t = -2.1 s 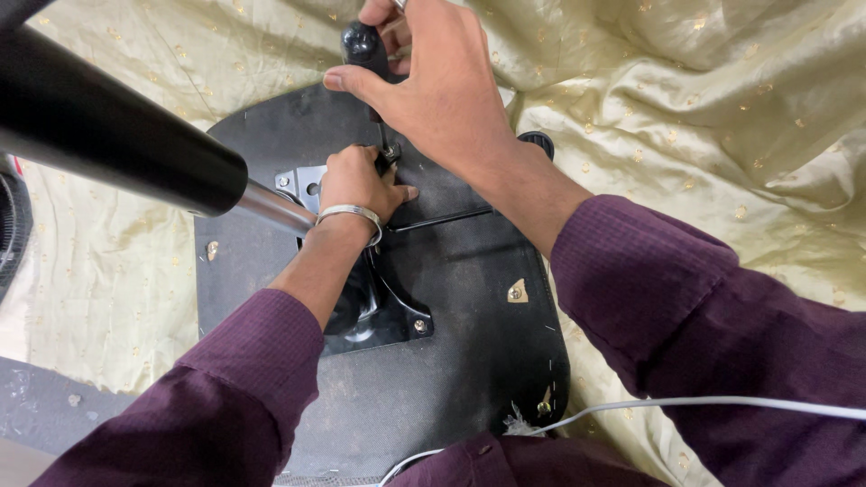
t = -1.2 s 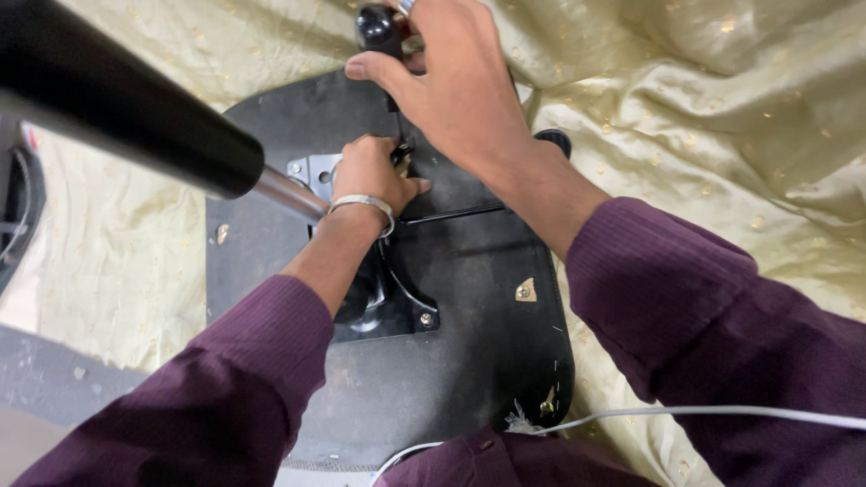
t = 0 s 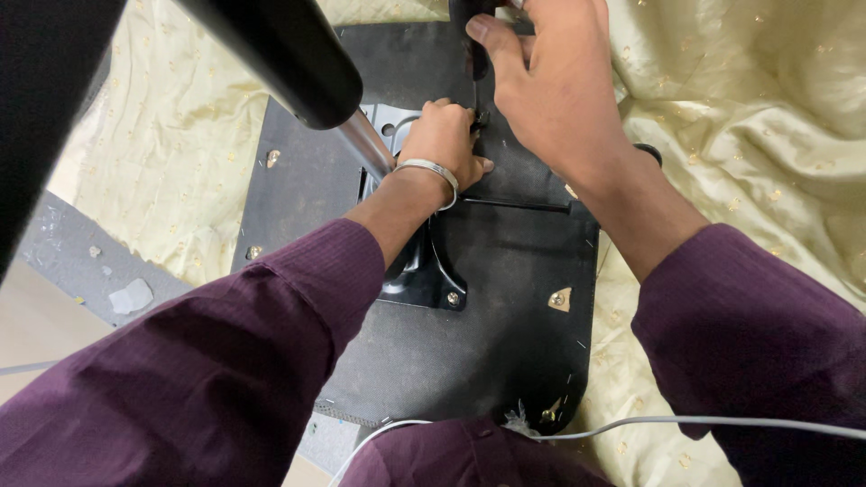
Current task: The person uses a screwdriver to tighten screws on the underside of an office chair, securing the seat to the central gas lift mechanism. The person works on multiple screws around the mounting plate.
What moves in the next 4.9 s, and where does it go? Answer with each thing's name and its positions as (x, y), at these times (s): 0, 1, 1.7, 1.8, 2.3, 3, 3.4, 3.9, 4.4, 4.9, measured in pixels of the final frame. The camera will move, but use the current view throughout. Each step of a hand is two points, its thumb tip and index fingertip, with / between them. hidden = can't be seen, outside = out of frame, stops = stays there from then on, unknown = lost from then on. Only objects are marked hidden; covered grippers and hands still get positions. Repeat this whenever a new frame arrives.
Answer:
black-handled screwdriver: (474, 41) (486, 32) (477, 40) (476, 45) (471, 13) (485, 35) (491, 4) outside (466, 3) (464, 12)
right hand: (484, 24)/outside (489, 16)/outside (481, 17)/(491, 1) (474, 26)/(482, 8) (451, 27)/outside outside outside outside (450, 20)/outside (453, 13)/outside

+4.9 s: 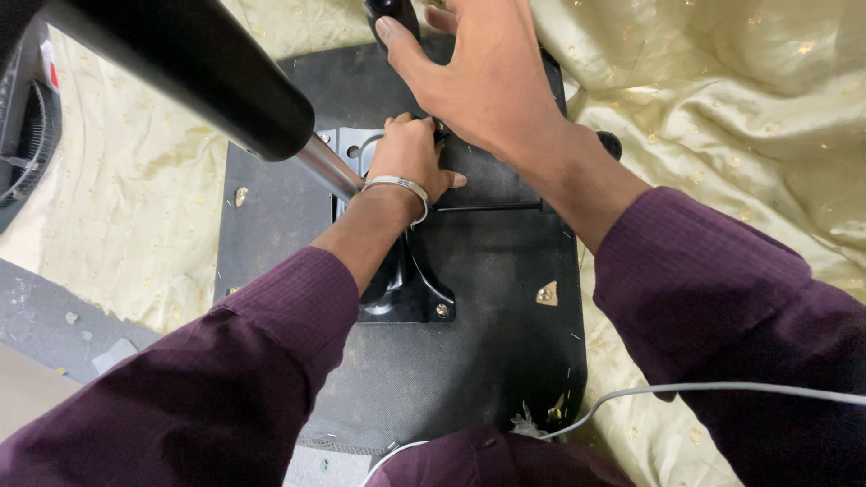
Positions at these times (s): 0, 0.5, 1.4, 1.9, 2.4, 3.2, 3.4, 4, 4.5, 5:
black-handled screwdriver: (401, 30) (403, 29) (450, 49) (462, 53) (469, 54) (470, 49) (472, 52) (472, 54) (462, 48) (454, 46)
right hand: (389, 32)/outside (388, 40)/(406, 17) (455, 21)/(476, 3) (439, 27)/(495, 20) (451, 23)/(496, 22) (465, 23)/outside (462, 21)/outside (452, 24)/outside (446, 11)/outside (440, 12)/outside

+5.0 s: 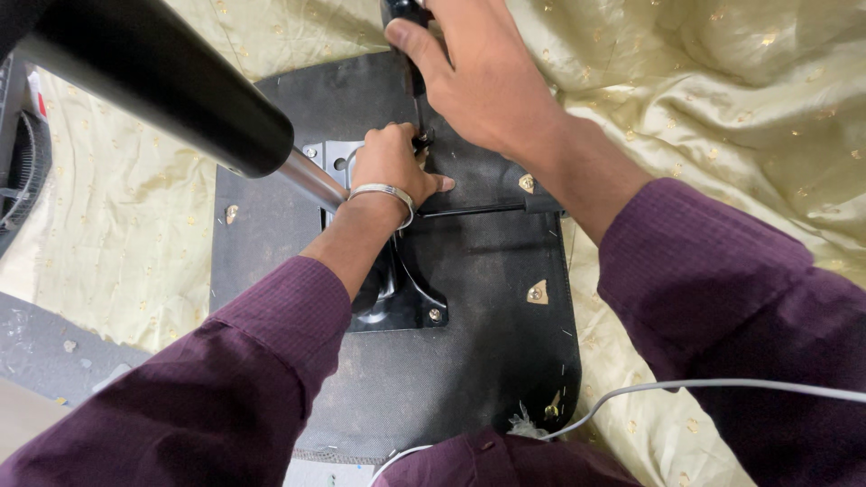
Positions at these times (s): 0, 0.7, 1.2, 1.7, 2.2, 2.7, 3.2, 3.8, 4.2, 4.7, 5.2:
black-handled screwdriver: (411, 62) (407, 61) (411, 67) (383, 67) (388, 69) (393, 73) (410, 66) (406, 58) (393, 51) (399, 52) (400, 62)
right hand: (393, 32)/(394, 9) (382, 22)/outside (379, 43)/outside (372, 49)/outside (369, 51)/(367, 7) (372, 62)/(387, 12) (399, 48)/outside (366, 58)/outside (384, 54)/outside (370, 55)/outside (380, 52)/outside

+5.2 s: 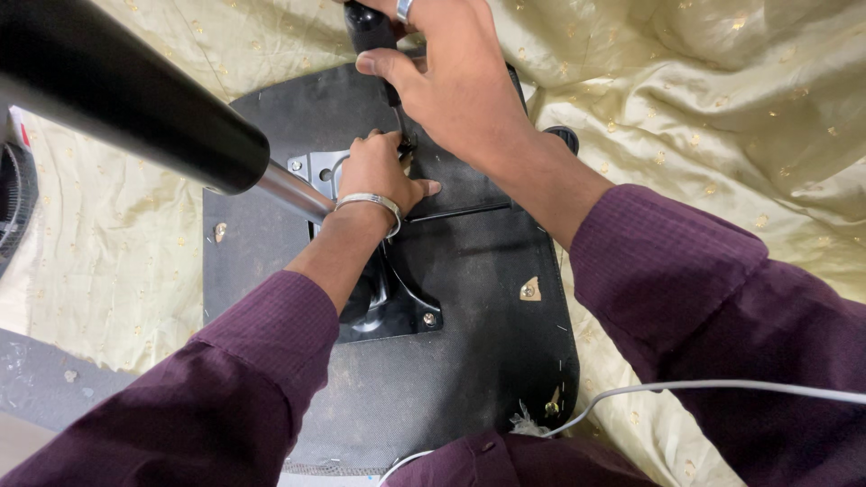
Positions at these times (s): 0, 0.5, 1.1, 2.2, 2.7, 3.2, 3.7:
black-handled screwdriver: (383, 70) (390, 71) (382, 70) (371, 59) (412, 61) (402, 69) (389, 76)
right hand: (363, 61)/(364, 3) (374, 54)/(386, 6) (343, 68)/(334, 6) (370, 69)/(360, 5) (424, 40)/(437, 25) (411, 52)/(425, 36) (367, 78)/(368, 4)

